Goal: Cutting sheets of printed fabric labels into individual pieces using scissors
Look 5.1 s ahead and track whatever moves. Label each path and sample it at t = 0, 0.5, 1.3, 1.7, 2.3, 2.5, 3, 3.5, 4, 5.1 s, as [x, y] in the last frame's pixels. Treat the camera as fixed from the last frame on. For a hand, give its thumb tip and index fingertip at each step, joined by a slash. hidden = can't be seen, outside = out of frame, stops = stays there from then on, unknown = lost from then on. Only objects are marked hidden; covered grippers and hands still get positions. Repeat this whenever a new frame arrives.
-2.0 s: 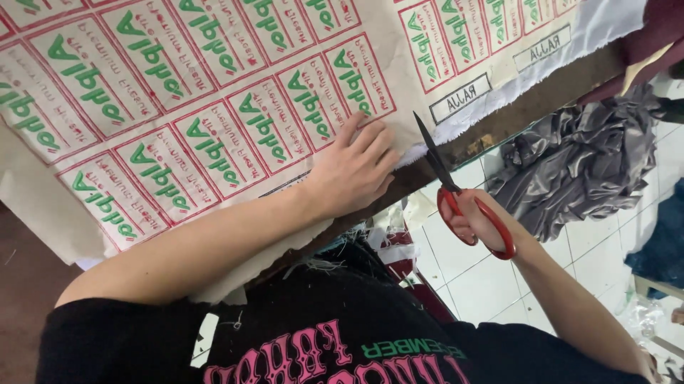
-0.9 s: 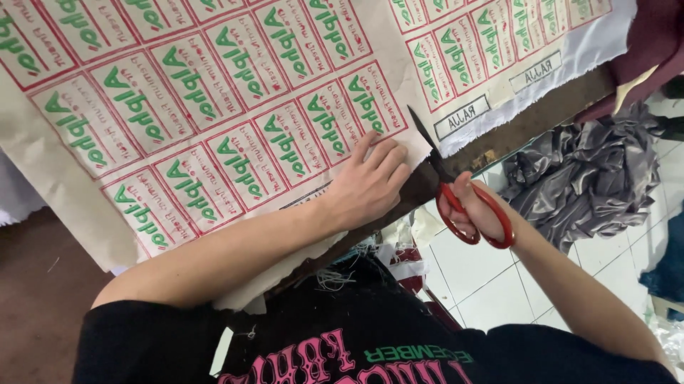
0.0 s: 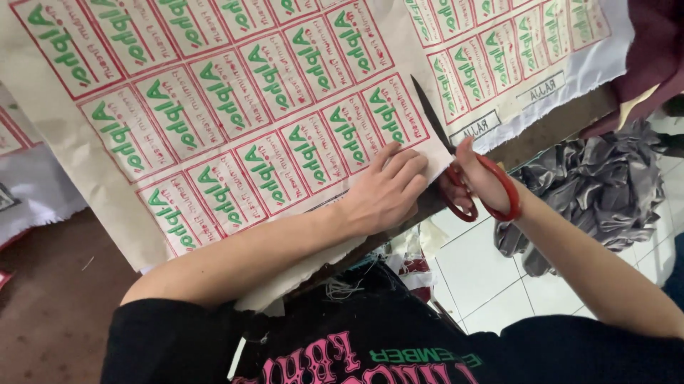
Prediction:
red-handled scissors: [453, 153] [442, 136] [435, 121] [423, 115] [407, 88] [407, 87] [399, 61] [390, 44] [389, 32] outside
wide sheet of printed labels: [224, 117] [225, 102] [219, 93] [219, 85] [207, 67] [207, 65] [203, 57] [207, 50] [212, 38] outside
left hand: [413, 194]/[419, 179] [414, 192]/[418, 179] [377, 109]/[357, 61] [374, 112]/[357, 65] [377, 109]/[353, 58] [378, 110]/[353, 57] [380, 113]/[355, 61] [380, 113]/[354, 59] [342, 90]/[334, 56] [344, 94]/[330, 51]
right hand: [470, 137]/[449, 191] [463, 115]/[439, 179] [444, 79]/[387, 130] [409, 77]/[366, 119] [391, 42]/[355, 86] [404, 42]/[357, 88] [414, 25]/[358, 58] outside/[343, 43] outside/[354, 48] outside/[310, 23]

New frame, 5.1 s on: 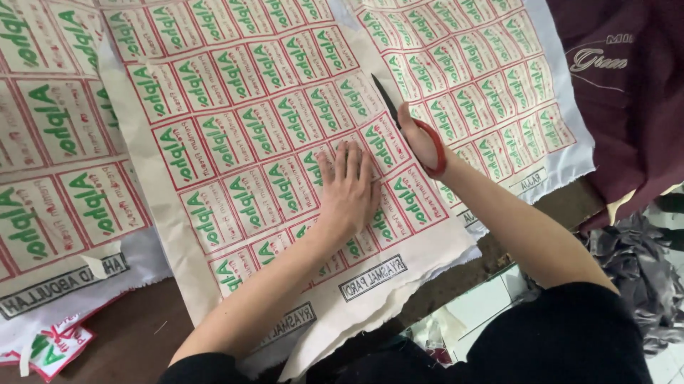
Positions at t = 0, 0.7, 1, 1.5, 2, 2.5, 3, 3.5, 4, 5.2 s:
red-handled scissors: [402, 126] [395, 107] [393, 106] [436, 140] [472, 168] [475, 163] [463, 152] [406, 118] [400, 113] [383, 90]
wide sheet of printed labels: [262, 123] [270, 121] [269, 122] [267, 124] [280, 126] [297, 138] [323, 144] [279, 124] [272, 125] [269, 128]
left hand: [379, 186]/[367, 155] [378, 185]/[366, 153] [379, 184]/[367, 153] [439, 242]/[449, 195] [429, 255]/[433, 224] [310, 220]/[310, 183] [445, 244]/[464, 220] [443, 258]/[450, 229] [444, 258]/[453, 217] [445, 257]/[453, 218]
right hand: [389, 87]/[359, 140] [407, 70]/[402, 126] [390, 68]/[395, 123] [452, 119]/[437, 179] [466, 177]/[485, 177] [469, 177]/[491, 172] [484, 129]/[458, 186] [411, 89]/[402, 146] [400, 74]/[397, 134] [386, 57]/[369, 111]

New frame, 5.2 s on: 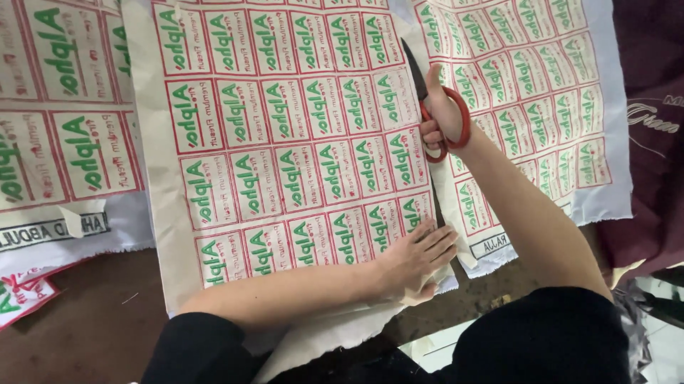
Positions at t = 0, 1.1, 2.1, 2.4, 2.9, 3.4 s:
red-handled scissors: [424, 98] [413, 56] [404, 24] [404, 19] [414, 25] [405, 0]
right hand: [438, 63]/[403, 116] [428, 11]/[404, 75] outside/[398, 45] outside/[377, 34] outside/[421, 48] outside/[405, 27]

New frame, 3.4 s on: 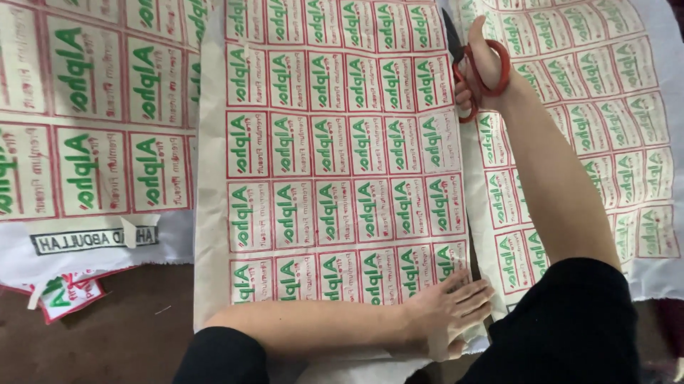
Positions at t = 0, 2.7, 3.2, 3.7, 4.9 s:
red-handled scissors: [461, 55] hidden hidden outside outside
left hand: [471, 351]/[496, 309] [413, 332]/[419, 311] [417, 337]/[419, 312] [416, 339]/[422, 310] [424, 340]/[427, 312]

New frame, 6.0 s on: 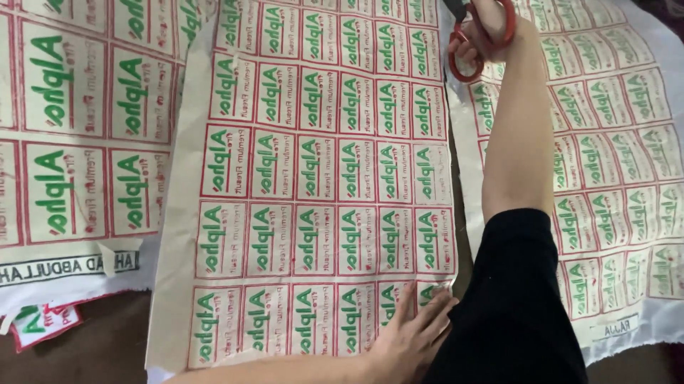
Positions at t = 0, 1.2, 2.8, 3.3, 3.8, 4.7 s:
red-handled scissors: [461, 16] [479, 51] [469, 11] [475, 12] [575, 68] [580, 259]
wide sheet of printed labels: [326, 165] [324, 170] [330, 163] [333, 164] [329, 175] [334, 203]
left hand: [437, 355]/[453, 324] [491, 335]/[509, 289] [460, 306]/[507, 291] [468, 313]/[499, 289] [490, 333]/[511, 293] [476, 323]/[469, 308]
right hand: [465, 3]/[461, 38] [473, 33]/[480, 63] outside/[464, 0] outside [582, 67]/[571, 102] [555, 265]/[592, 255]

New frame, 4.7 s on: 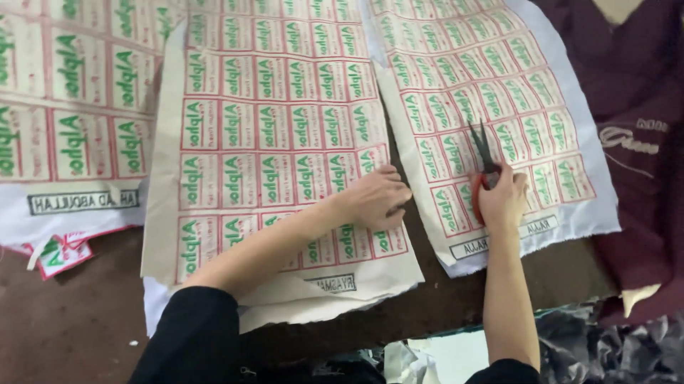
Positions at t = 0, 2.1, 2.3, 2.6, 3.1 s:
red-handled scissors: [489, 169] hidden hidden outside [558, 175]
wide sheet of printed labels: [280, 133] [558, 117] [558, 103] [518, 115] [551, 91]
left hand: [404, 213]/[398, 203] [443, 163]/[426, 120] [459, 151]/[456, 109] [444, 158]/[436, 119] [471, 152]/[460, 114]

